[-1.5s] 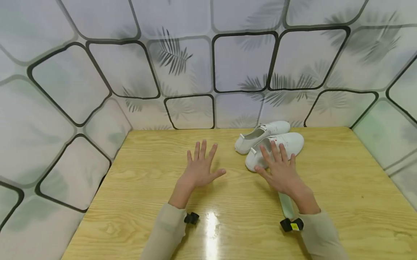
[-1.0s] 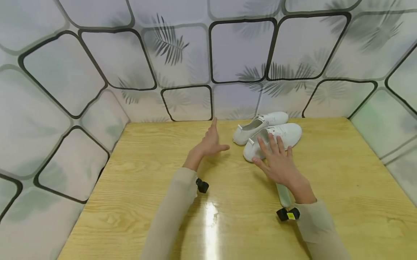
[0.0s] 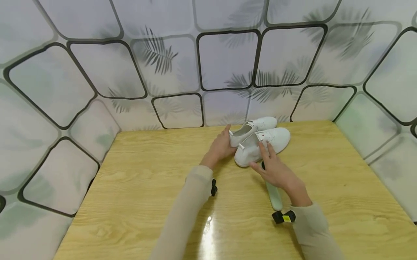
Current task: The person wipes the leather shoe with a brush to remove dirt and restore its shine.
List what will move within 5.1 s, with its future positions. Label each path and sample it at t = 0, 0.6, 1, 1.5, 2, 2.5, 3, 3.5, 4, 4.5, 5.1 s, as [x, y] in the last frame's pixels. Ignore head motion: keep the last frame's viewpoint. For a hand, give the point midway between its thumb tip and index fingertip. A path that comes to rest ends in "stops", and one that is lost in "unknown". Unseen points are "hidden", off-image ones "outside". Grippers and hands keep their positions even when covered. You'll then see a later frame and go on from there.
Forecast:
white leather shoe: [252, 129] [246, 131] [237, 135] [231, 142] [224, 149] [223, 151] [221, 152] [218, 153] [217, 153] [215, 154] [208, 157]
left hand: [233, 136] [225, 138] [219, 144] [215, 156] [207, 163] [207, 165] [204, 166] [201, 166] [199, 170] [197, 171] [187, 173]
right hand: [256, 152] [257, 153] [258, 155] [258, 156] [258, 158] [257, 161] [261, 161] [262, 161] [264, 161] [269, 168] [271, 172]

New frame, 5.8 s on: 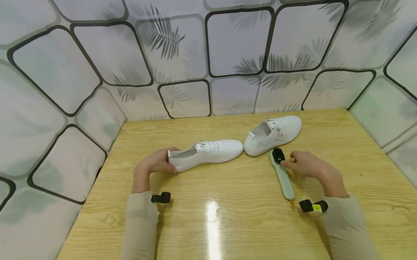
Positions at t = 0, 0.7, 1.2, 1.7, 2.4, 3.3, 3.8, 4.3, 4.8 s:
white leather shoe: [205, 154] [207, 162] [221, 164] [230, 166] [233, 161] [235, 159] stops
left hand: [180, 162] [179, 164] [191, 168] [198, 174] [197, 172] [206, 165] [205, 164] [206, 166] [206, 168]
right hand: [284, 162] [285, 161] [284, 160] [286, 158] [287, 162] [280, 169] [280, 175] [282, 173] [287, 169]

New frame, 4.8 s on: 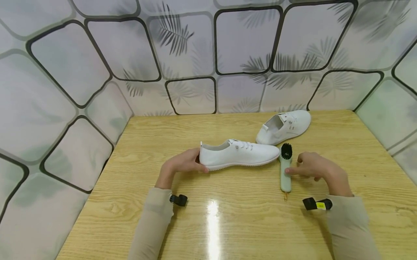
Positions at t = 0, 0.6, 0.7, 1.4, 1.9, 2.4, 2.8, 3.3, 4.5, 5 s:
pale green shoe brush with black bristles: [286, 168] [286, 168] [286, 168] [286, 168] [286, 168] [290, 168] [294, 168] [313, 145] [269, 142] [244, 145]
right hand: [291, 168] [292, 167] [292, 165] [293, 168] [286, 169] [287, 172] [289, 172] [305, 150] [266, 145] [242, 143]

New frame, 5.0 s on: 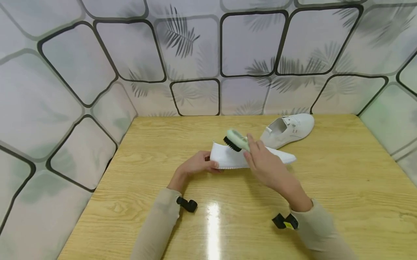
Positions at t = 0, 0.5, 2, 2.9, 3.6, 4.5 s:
white leather shoe: [244, 158] [251, 151] [253, 147] [253, 150] [253, 149] [255, 152]
pale green shoe brush with black bristles: [248, 147] [233, 158] [246, 155] [236, 160] [240, 160] [255, 157]
right hand: [246, 145] [231, 157] [242, 155] [235, 157] [239, 158] [251, 156]

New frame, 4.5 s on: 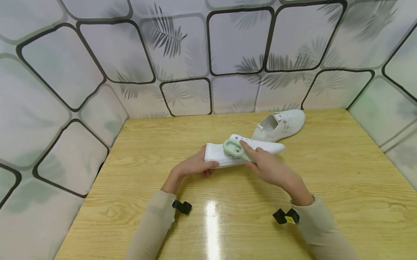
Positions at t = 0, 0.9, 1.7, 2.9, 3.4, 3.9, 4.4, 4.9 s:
pale green shoe brush with black bristles: [246, 155] [238, 160] [247, 160] [252, 158] [252, 161] [249, 162] [243, 157] [246, 151]
right hand: [242, 154] [236, 158] [243, 158] [248, 157] [250, 159] [247, 160] [243, 154] [245, 150]

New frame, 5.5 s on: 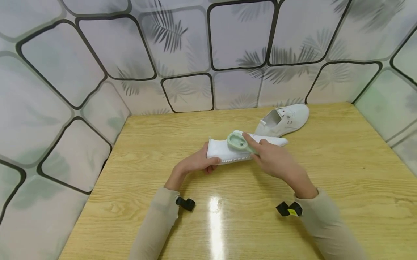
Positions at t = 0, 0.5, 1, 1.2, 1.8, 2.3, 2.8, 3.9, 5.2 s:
pale green shoe brush with black bristles: [249, 147] [253, 146] [264, 147] [255, 144] [262, 143] [270, 143] [281, 143] [292, 141] [303, 139]
right hand: [248, 146] [252, 144] [261, 143] [255, 140] [261, 140] [267, 141] [277, 140] [288, 138] [299, 138]

